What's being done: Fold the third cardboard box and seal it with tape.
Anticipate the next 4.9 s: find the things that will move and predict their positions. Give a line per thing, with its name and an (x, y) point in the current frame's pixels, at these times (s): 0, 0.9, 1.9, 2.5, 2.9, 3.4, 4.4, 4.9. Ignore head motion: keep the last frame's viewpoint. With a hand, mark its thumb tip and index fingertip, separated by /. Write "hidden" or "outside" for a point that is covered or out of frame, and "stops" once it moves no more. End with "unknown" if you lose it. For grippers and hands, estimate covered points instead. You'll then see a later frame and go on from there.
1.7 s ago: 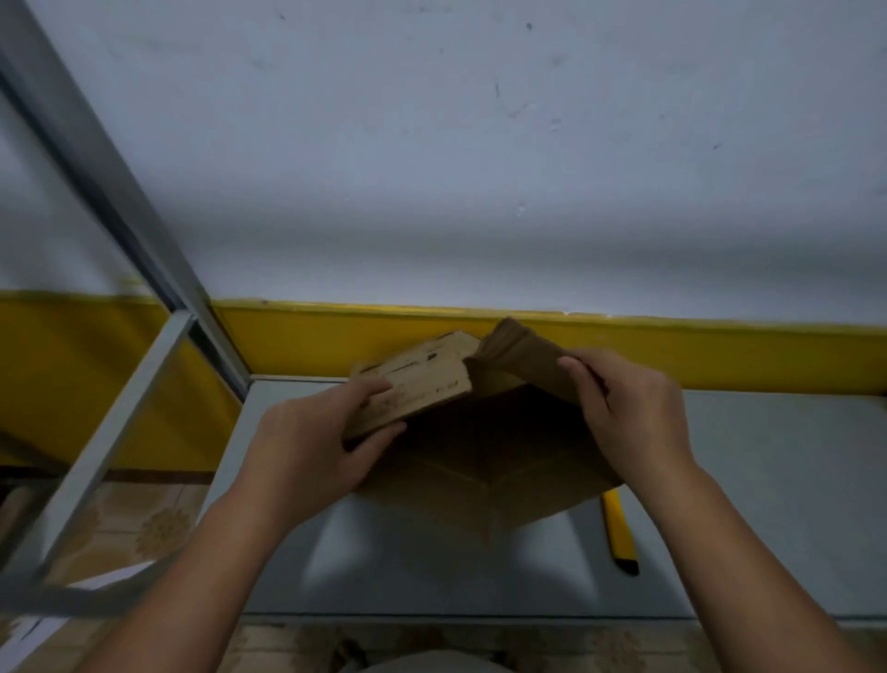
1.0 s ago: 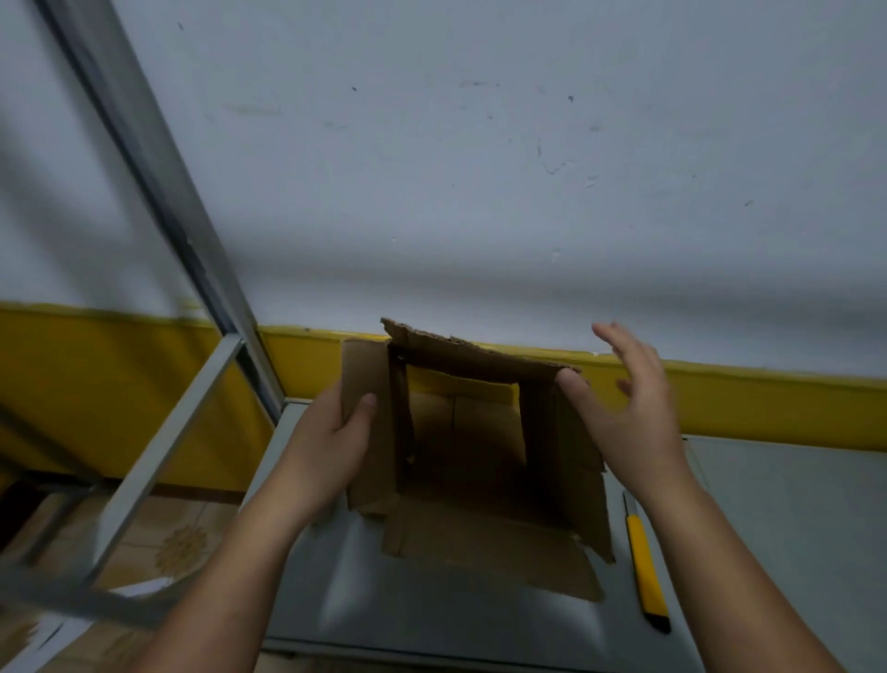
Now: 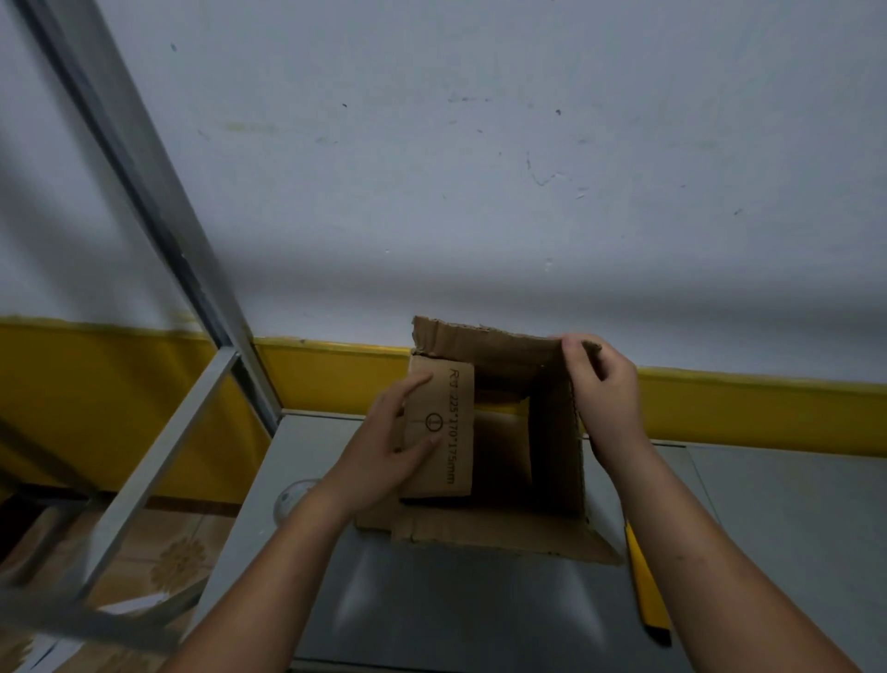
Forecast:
brown cardboard box with white label: (493, 438) (498, 455) (487, 445) (488, 439) (488, 421) (495, 425) (488, 430) (490, 421)
left hand: (439, 433)/(429, 373) (441, 440)/(428, 379) (432, 414)/(433, 354) (427, 385)/(438, 348) (416, 373)/(429, 345) (431, 401)/(428, 359) (416, 403)/(403, 364) (435, 366)/(427, 358)
right hand: (570, 336)/(551, 343) (549, 390)/(547, 366) (571, 466)/(558, 410) (593, 524)/(549, 440) (551, 456)/(557, 412) (565, 436)/(579, 401) (574, 429)/(578, 406) (558, 389)/(553, 389)

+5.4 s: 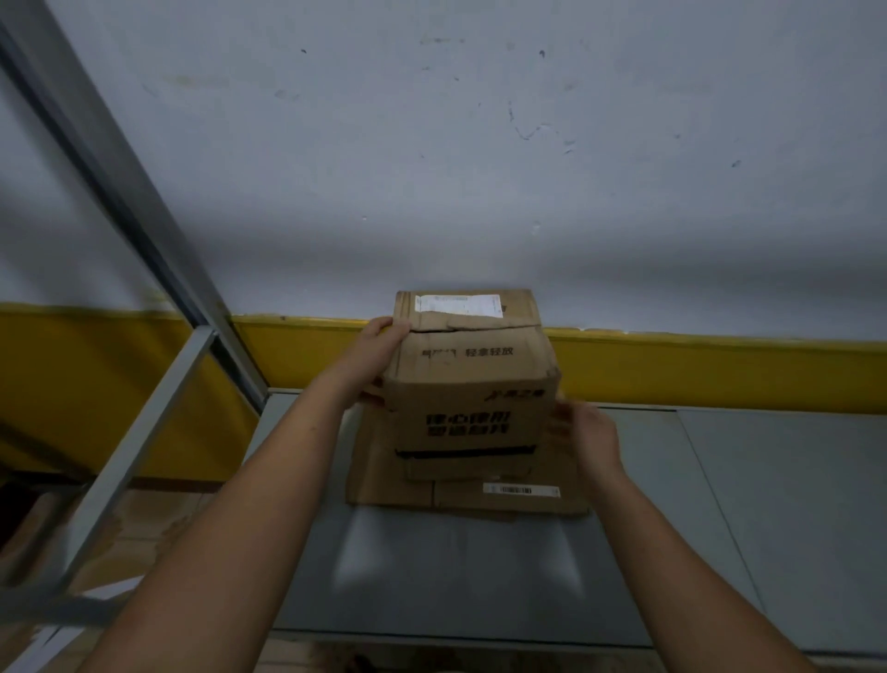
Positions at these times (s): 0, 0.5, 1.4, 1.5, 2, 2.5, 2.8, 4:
brown cardboard box with white label: (471, 382) (455, 383) (466, 397) (471, 391) (472, 411) (484, 400) (461, 399) (481, 474)
left hand: (407, 319)/(402, 323) (396, 306)/(397, 320) (401, 420)/(419, 442) (400, 407)/(422, 440) (374, 450)/(358, 451) (357, 431)/(373, 431) (385, 445)/(395, 450) (473, 426)/(469, 384)
right hand: (566, 405)/(548, 418) (503, 482)/(504, 476) (532, 451)/(533, 462) (535, 444)/(527, 461) (545, 472)/(554, 476) (554, 454)/(559, 452) (547, 445)/(550, 447) (569, 461)/(553, 468)

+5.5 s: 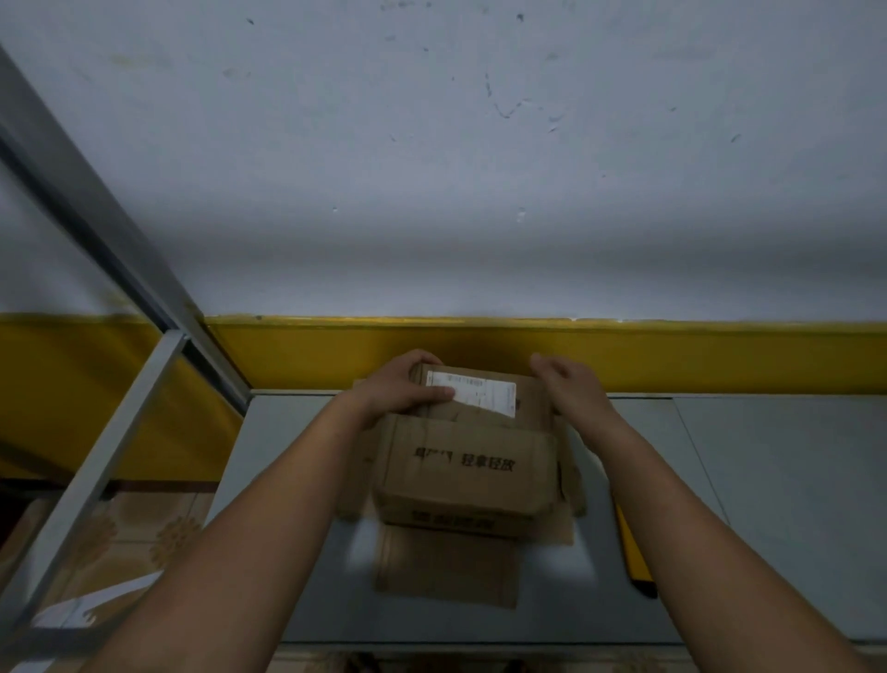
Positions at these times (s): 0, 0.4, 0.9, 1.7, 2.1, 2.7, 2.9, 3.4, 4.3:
roll of clear tape: (270, 494) (270, 494) (270, 494) (276, 500) (277, 478) (411, 356) (419, 356) (447, 418) (364, 423)
left hand: (455, 390)/(445, 365) (422, 365)/(417, 347) (417, 406)/(405, 367) (282, 495)/(281, 479) (273, 495)/(286, 488) (396, 398)/(409, 385) (406, 399)/(416, 383) (460, 415)/(442, 436) (392, 383)/(353, 423)
right hand: (533, 353)/(526, 361) (485, 409)/(518, 369) (485, 388)/(503, 367) (496, 400)/(502, 384) (496, 399)/(496, 398) (434, 382)/(454, 319) (458, 380)/(466, 349) (491, 373)/(484, 374) (573, 369)/(567, 378)

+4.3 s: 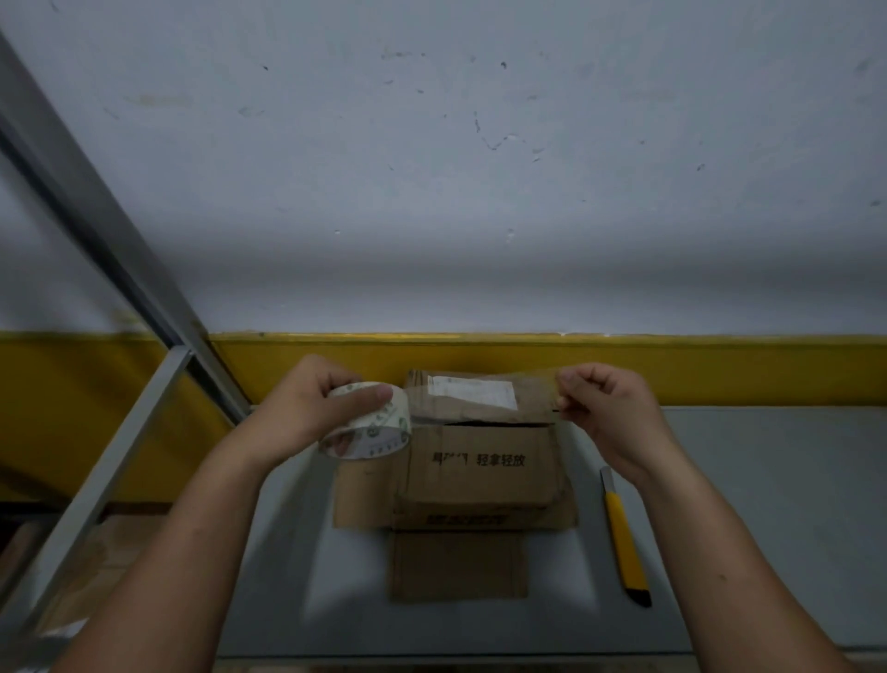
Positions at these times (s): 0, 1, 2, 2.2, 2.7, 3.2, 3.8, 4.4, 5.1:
brown cardboard box with white label: (478, 455) (469, 457) (464, 458) (466, 456) (487, 473) (495, 475) (506, 475) stops
roll of clear tape: (364, 422) (347, 440) (353, 454) (355, 452) (381, 507) (390, 508) (412, 505) (389, 508) (360, 524)
yellow utility knife: (625, 541) (625, 541) (625, 541) (625, 541) (625, 541) (632, 533) (638, 526) (411, 449) (394, 455)
left hand: (390, 389)/(353, 428) (406, 410)/(365, 418) (403, 421)/(379, 428) (407, 417)/(385, 425) (418, 470)/(408, 469) (424, 468)/(414, 469) (440, 456)/(433, 466) (428, 468)/(426, 473) (413, 488)/(414, 475)
right hand: (560, 377)/(554, 386) (551, 417)/(543, 425) (533, 420)/(524, 428) (531, 411)/(523, 420) (534, 413)/(532, 423) (583, 452)/(572, 460) (617, 527)/(634, 553) (449, 463)/(442, 482) (450, 470)/(445, 491)

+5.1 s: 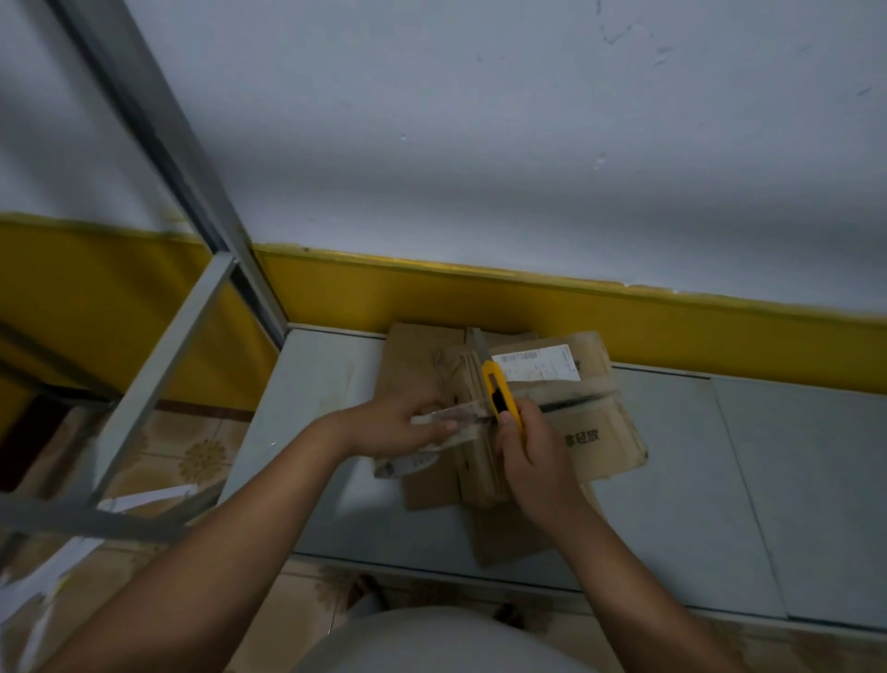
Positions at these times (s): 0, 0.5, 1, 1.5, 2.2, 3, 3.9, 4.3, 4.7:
brown cardboard box with white label: (543, 423) (543, 423) (543, 423) (543, 423) (550, 417) (544, 418) (527, 412) (502, 387) (510, 394)
roll of clear tape: (410, 451) (409, 444) (407, 443) (407, 425) (439, 357) (427, 353) (443, 345) (402, 370) (413, 383)
yellow utility knife: (498, 389) (497, 441) (473, 436) (474, 476) (592, 423) (586, 423) (661, 424) (603, 331) (604, 349)
left hand: (459, 423)/(457, 410) (450, 421)/(462, 389) (450, 420)/(432, 435) (441, 408)/(422, 424) (478, 423)/(461, 341) (457, 392)/(447, 343) (483, 374)/(464, 334) (445, 396)/(417, 366) (458, 407)/(426, 377)
right hand: (502, 411)/(496, 430) (512, 469)/(513, 490) (487, 474)/(486, 478) (507, 515)/(509, 528) (557, 454)/(572, 452) (550, 459)/(570, 460) (603, 438)/(616, 448) (568, 355)/(578, 366) (574, 363)/(577, 376)

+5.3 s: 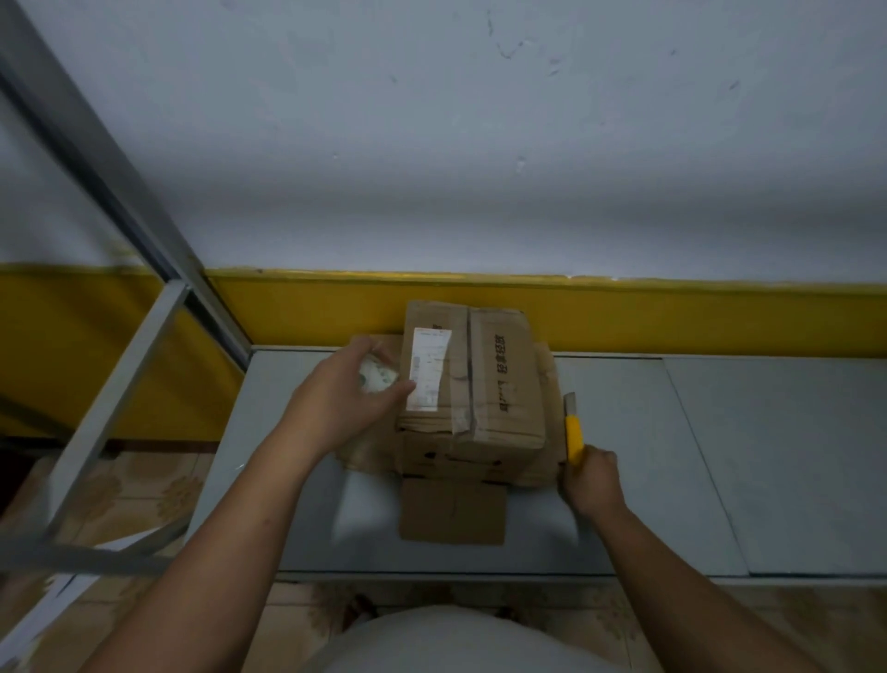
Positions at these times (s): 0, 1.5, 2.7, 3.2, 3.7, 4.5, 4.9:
roll of clear tape: (374, 375) (433, 378) (412, 403) (383, 434) (386, 425) (402, 431) (419, 441)
left hand: (412, 382)/(389, 363) (460, 389)/(465, 306) (448, 398)/(428, 416) (391, 408)/(365, 443) (407, 407)/(382, 433) (431, 416)/(404, 450) (415, 441)/(421, 451)
right hand: (570, 472)/(579, 478) (450, 370)/(456, 342) (525, 365)/(523, 350) (525, 395)/(519, 390) (532, 406)/(522, 403) (544, 396)/(533, 393) (543, 392)/(529, 395)

